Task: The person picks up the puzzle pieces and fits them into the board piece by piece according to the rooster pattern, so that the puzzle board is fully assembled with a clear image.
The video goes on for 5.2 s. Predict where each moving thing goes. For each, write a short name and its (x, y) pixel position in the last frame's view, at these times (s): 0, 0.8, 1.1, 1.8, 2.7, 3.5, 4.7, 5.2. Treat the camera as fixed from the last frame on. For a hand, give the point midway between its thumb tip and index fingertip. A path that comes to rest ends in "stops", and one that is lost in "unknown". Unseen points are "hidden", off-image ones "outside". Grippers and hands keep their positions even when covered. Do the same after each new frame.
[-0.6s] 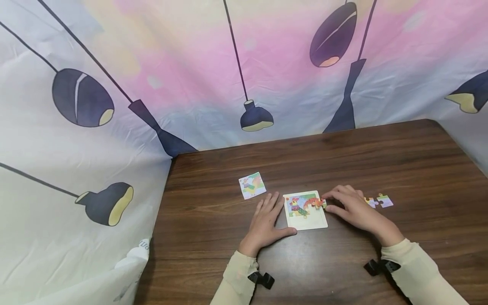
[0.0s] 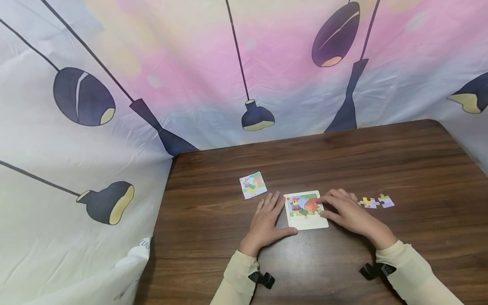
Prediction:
lavender corner puzzle piece: (354, 201) (354, 201) (354, 201) (354, 201) (351, 200) (319, 210) (296, 222) (297, 221)
right hand: (313, 208) (307, 213) (316, 206) (352, 200) (349, 202) (317, 212) (291, 223) (328, 204)

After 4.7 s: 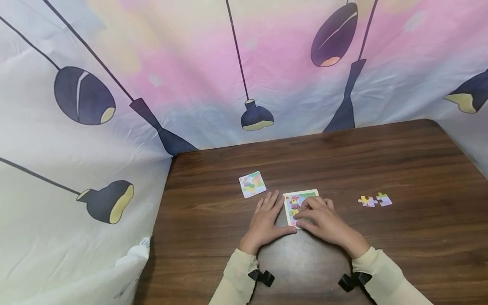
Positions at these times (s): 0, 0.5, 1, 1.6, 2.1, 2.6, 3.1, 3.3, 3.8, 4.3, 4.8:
yellow and lavender puzzle piece: (368, 202) (368, 202) (368, 202) (367, 198) (359, 198) (336, 202) (316, 211) (310, 214) (307, 216) stops
right hand: (290, 222) (327, 203) (370, 202) (365, 200) (358, 200) (335, 205) (314, 214) (308, 217) (304, 220) (298, 225) (361, 192)

